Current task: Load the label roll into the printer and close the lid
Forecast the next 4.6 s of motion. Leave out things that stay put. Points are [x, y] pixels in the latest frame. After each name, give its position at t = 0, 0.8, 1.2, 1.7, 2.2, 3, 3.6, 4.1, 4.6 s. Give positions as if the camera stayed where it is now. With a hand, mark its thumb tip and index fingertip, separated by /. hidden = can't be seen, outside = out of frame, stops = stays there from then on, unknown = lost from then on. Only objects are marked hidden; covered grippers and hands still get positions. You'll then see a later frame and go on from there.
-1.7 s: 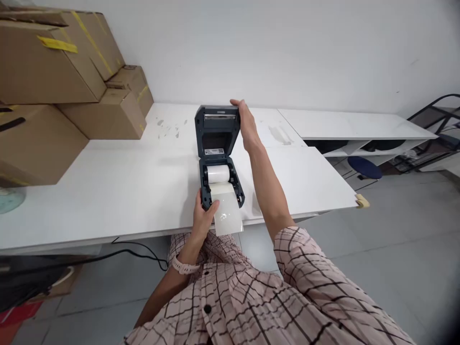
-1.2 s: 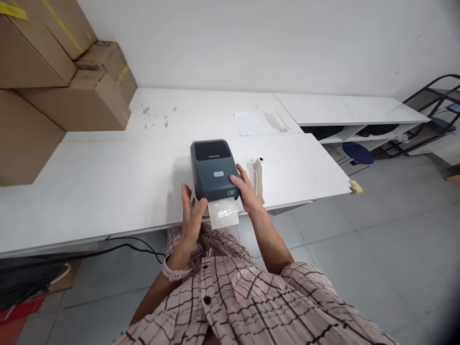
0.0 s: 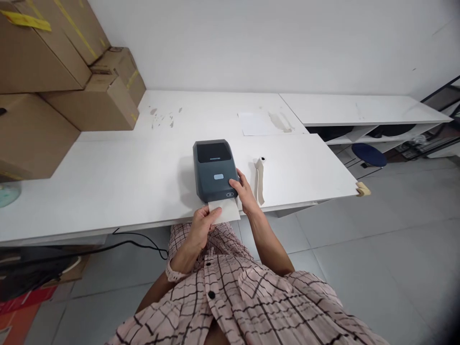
dark teal label printer: [216, 172] [216, 172] [216, 171] [214, 155] [212, 148] [212, 154] stops
large white label roll: [213, 165] [213, 165] [213, 165] [213, 165] [211, 164] [245, 151] stops
thin white paper roll: [261, 162] [261, 162] [261, 162] [261, 162] [261, 162] [261, 162] [261, 157] [214, 164] [208, 167]
left hand: [224, 207]/[222, 213] [201, 193]/[194, 181] [195, 193]/[192, 179] [204, 171]/[195, 158] stops
right hand: [231, 178]/[235, 165] [228, 181]/[237, 164] [240, 183]/[238, 169] [216, 115]/[239, 88] [208, 176]/[202, 160] [245, 161]/[243, 143] [261, 161]/[258, 155] [214, 167]/[206, 161] [219, 191]/[211, 186]

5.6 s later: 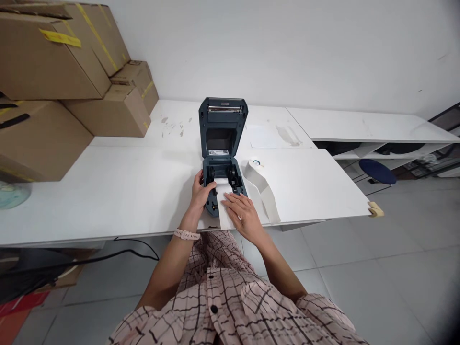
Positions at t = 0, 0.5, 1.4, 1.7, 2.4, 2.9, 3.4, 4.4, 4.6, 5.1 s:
dark teal label printer: [222, 163] [222, 163] [222, 162] [222, 162] [221, 164] [223, 168] [224, 183] [224, 184] [224, 184] [228, 179]
left hand: [216, 182]/[206, 169] [215, 182]/[205, 169] [216, 182]/[206, 169] [216, 182]/[206, 169] [220, 197]/[206, 182] [214, 213]/[205, 197] [217, 191]/[204, 179] [229, 220]/[221, 236] [206, 214]/[211, 217] [198, 185]/[197, 169]
right hand: [228, 209]/[217, 202] [228, 209]/[219, 203] [228, 209]/[219, 203] [228, 209]/[220, 203] [233, 209]/[224, 200] [255, 105]/[236, 105] [240, 190]/[243, 176] [237, 189]/[244, 172] [229, 186]/[242, 164] [262, 174]/[252, 161]

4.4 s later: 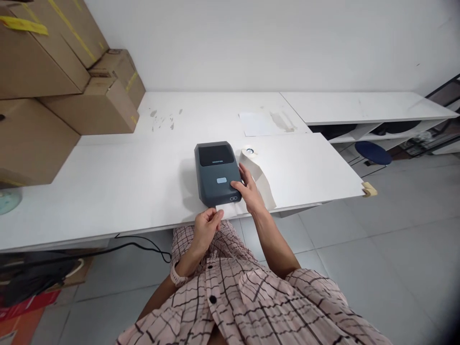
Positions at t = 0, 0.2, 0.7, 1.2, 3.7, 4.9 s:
dark teal label printer: [218, 174] [217, 175] [219, 169] [216, 158] [213, 155] [215, 153]
large white label roll: [249, 154] [249, 154] [249, 154] hidden [246, 151] [215, 168]
left hand: [224, 210]/[218, 226] [200, 206]/[207, 208] [189, 177]/[188, 161] [209, 173]/[196, 156] [202, 177]/[195, 155] [204, 176]/[199, 157]
right hand: [230, 179]/[237, 162] [221, 176]/[234, 153] [253, 161]/[244, 149] [229, 116]/[227, 111] [249, 159]/[243, 147] [219, 198]/[212, 187]

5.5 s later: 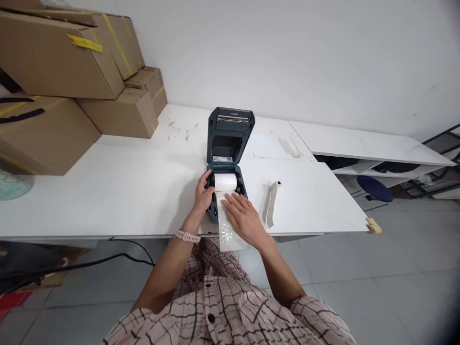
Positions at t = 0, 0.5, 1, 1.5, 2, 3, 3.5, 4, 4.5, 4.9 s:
dark teal label printer: [226, 168] [226, 168] [227, 169] [229, 187] [228, 188] [228, 189] [227, 190] [231, 181] [227, 169] [227, 166]
left hand: [213, 189]/[211, 170] [220, 199]/[207, 183] [221, 203]/[202, 187] [206, 205]/[194, 189] [221, 202]/[210, 187] [231, 233]/[229, 235] [213, 209]/[204, 193] [205, 179]/[204, 165] [213, 188]/[207, 173] [212, 190]/[209, 172]
right hand: [227, 212]/[221, 202] [225, 215]/[218, 202] [271, 109]/[254, 102] [249, 190]/[247, 178] [245, 200]/[243, 188] [239, 196]/[250, 177] [237, 195]/[248, 177] [261, 169]/[257, 152] [236, 137]/[247, 116] [216, 192]/[213, 173]

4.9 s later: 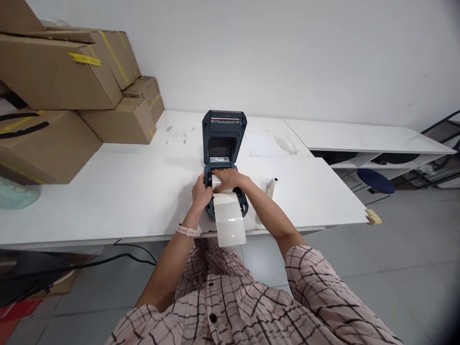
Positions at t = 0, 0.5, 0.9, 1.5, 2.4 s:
large white label roll: [222, 181] [260, 159] [258, 166] stops
thin white paper roll: [273, 183] [273, 183] [273, 183] [265, 174] [223, 187]
right hand: [215, 192]/[210, 174] [258, 168]/[252, 143] [259, 172]/[258, 154] [263, 182]/[251, 170] [230, 212]/[218, 208]

